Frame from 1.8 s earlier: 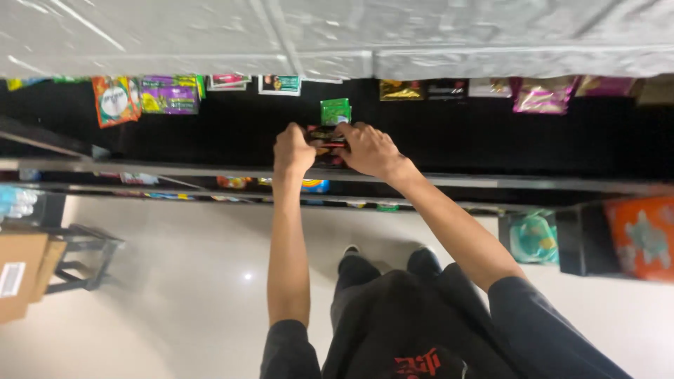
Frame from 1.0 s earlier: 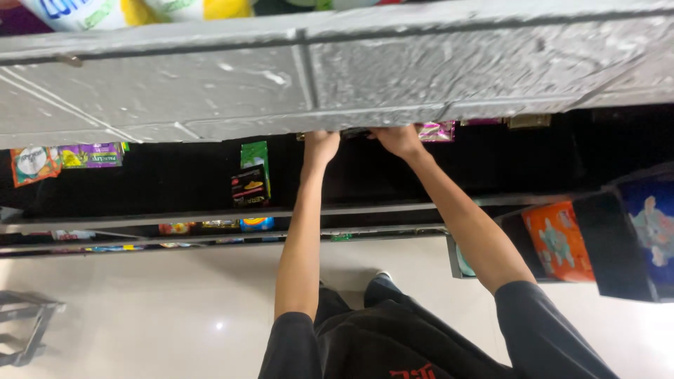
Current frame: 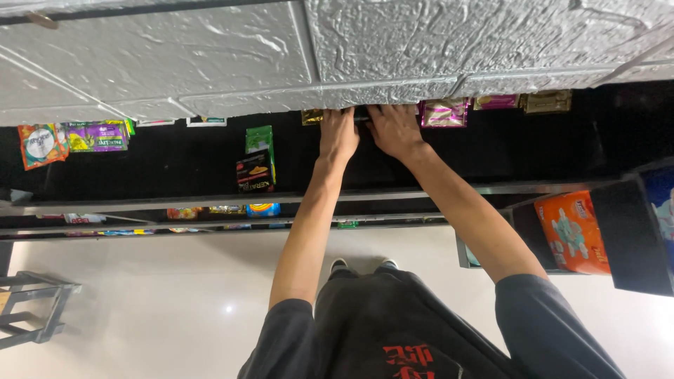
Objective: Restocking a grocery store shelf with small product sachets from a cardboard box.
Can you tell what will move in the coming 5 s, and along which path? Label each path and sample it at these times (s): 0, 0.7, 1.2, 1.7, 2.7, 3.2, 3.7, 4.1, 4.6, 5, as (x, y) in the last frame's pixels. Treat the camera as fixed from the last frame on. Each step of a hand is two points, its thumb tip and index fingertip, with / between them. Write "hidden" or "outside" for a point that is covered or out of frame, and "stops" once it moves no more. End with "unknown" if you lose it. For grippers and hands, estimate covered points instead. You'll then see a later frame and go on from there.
black Keratin sachet: (361, 116) (362, 116) (361, 114) (349, 108) hidden hidden hidden hidden hidden hidden
black Keratin sachet: (254, 172) (254, 172) (254, 172) (254, 172) (343, 118) (366, 120) stops
left hand: (350, 127)/(352, 99) (347, 131)/(356, 92) (347, 130)/(353, 96) (314, 122)/(310, 98) (321, 108)/(318, 99) (350, 124)/(350, 98) (350, 128)/(353, 99) (356, 131)/(355, 104) stops
right hand: (369, 127)/(368, 97) (371, 128)/(362, 104) (373, 130)/(362, 105) (347, 129)/(340, 109) (349, 125)/(349, 104) (372, 130)/(369, 103) (372, 136)/(375, 102) stops

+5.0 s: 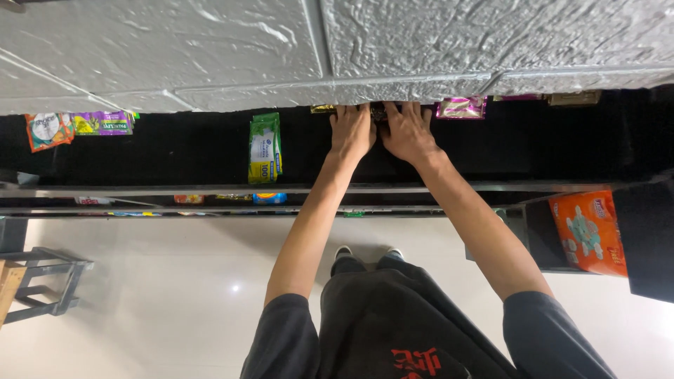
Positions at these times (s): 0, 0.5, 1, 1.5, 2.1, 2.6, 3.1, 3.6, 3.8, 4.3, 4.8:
black Keratin sachet: (379, 113) (371, 96) stops
bunch of green and yellow sachets: (264, 148) (264, 148) (207, 143) (198, 159) (219, 143) stops
stack of pink and white Cream Silk sachets: (255, 94) (255, 94) (255, 94) (260, 86) (278, 62) (274, 65) (279, 75) (278, 78) (282, 84) (279, 86) (263, 77)
stack of teal and white Cream Silk sachets: (206, 95) (206, 95) (206, 95) (206, 95) (206, 95) (206, 95) (206, 95) (206, 95) (206, 95) (223, 93) (222, 86)
left hand: (368, 128)/(365, 94) (322, 129)/(310, 103) (227, 155)/(237, 125) (220, 160)/(222, 125) (221, 22)/(220, 11) (288, 7)/outside (291, 28)/(282, 8) (289, 28)/(280, 4) (292, 30)/(284, 9) (258, 53)/(255, 44) (231, 64)/(222, 50)
right hand: (382, 131)/(386, 94) (364, 130)/(360, 102) (235, 129)/(234, 111) (279, 60)/(281, 50) outside (257, 57)/(258, 25) (277, 75)/(287, 61) (270, 81)/(278, 64) (274, 84)/(282, 75) (281, 91)/(287, 82) (258, 45)/(261, 34)

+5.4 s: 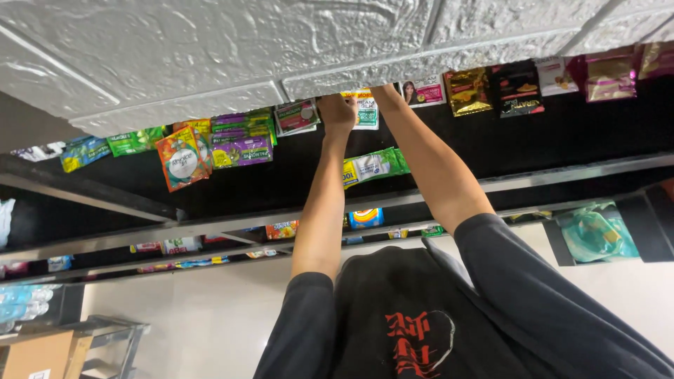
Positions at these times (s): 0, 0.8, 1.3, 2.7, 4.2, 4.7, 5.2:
stack of teal and white Cream Silk sachets: (361, 111) (366, 119) (361, 117) (384, 102) stops
stack of pink Palmolive sachets: (296, 117) (296, 117) (296, 117) (317, 105) (330, 107) (320, 109) (309, 111)
left hand: (351, 96)/(337, 83) (358, 103)/(348, 90) (347, 106)/(345, 99) (316, 110)/(306, 98) (338, 111)/(328, 99) (341, 112)/(324, 96) (257, 104)/(253, 99)
right hand: (362, 45)/(365, 32) (343, 81)/(346, 69) (371, 122)/(363, 102) (340, 47)/(324, 38) (335, 66)/(342, 52) (324, 91)/(325, 76) (282, 85)/(282, 76)

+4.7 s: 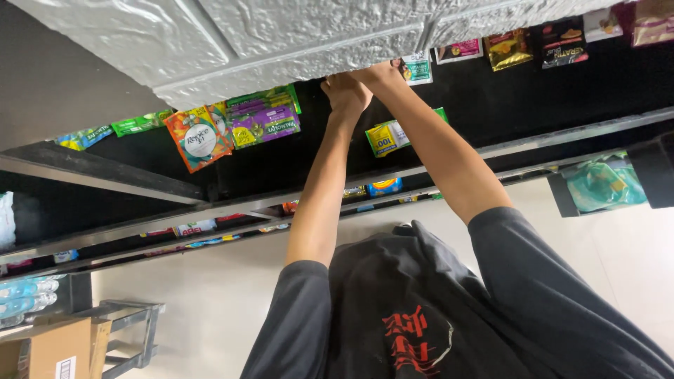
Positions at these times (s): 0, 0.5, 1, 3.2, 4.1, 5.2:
stack of pink Palmolive sachets: (348, 88) (328, 101) stops
stack of purple Palmolive sachets: (263, 116) (257, 117) (226, 119) (256, 125) (224, 164) (225, 158)
left hand: (368, 78)/(346, 59) (270, 73)/(265, 67) (249, 94)/(222, 87) (284, 93)/(238, 73) (267, 96)/(244, 90) (279, 103)/(277, 97)
right hand: (345, 53)/(345, 36) (297, 49)/(296, 38) (288, 4)/outside (330, 27)/(340, 33) (311, 125)/(327, 117) (305, 123)/(309, 101)

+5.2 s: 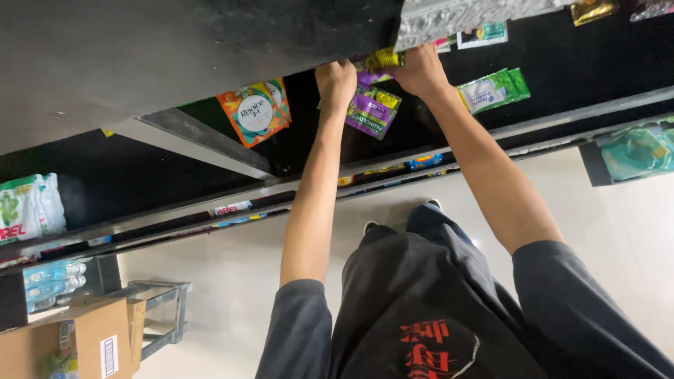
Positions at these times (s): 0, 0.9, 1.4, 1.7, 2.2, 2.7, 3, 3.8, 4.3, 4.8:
stack of purple Palmolive sachets: (373, 84) (363, 90) (375, 70) (381, 65) (405, 78) (372, 84) (365, 86) (365, 77) (359, 76) (359, 35)
left hand: (343, 53)/(338, 47) (313, 74)/(307, 73) (301, 74)/(284, 46) (289, 61)/(286, 61) (367, 72)/(363, 61) (355, 80)/(345, 53) (350, 78)/(342, 61) (342, 102)/(331, 71) (344, 90)/(310, 56) (344, 42)/(328, 31)
right hand: (383, 70)/(389, 45) (367, 118)/(376, 89) (386, 79)/(377, 51) (379, 79)/(374, 42) (407, 67)/(402, 37) (381, 92)/(388, 51) (376, 90)/(380, 43) (384, 92)/(397, 61) (381, 81)/(382, 60) (380, 39)/(381, 26)

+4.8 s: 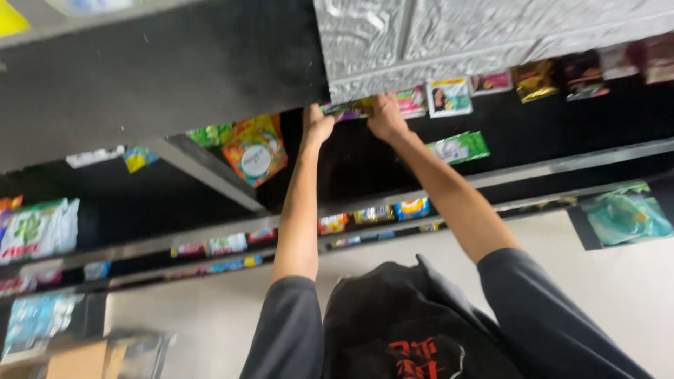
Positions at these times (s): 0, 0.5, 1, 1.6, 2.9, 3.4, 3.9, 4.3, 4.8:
left hand: (341, 113)/(329, 105) (340, 95)/(309, 80) (335, 95)/(315, 82) (405, 130)/(406, 124) (394, 115)/(384, 89) (391, 119)/(382, 97) (398, 123)/(389, 93) (405, 111)/(397, 97) (402, 108)/(395, 96)
right hand: (371, 112)/(372, 103) (366, 103)/(377, 85) (364, 106)/(367, 90) (413, 95)/(420, 90) (418, 93)/(403, 75) (402, 86)/(397, 71) (411, 90)/(407, 80) (407, 94)/(407, 81) (401, 104)/(400, 89)

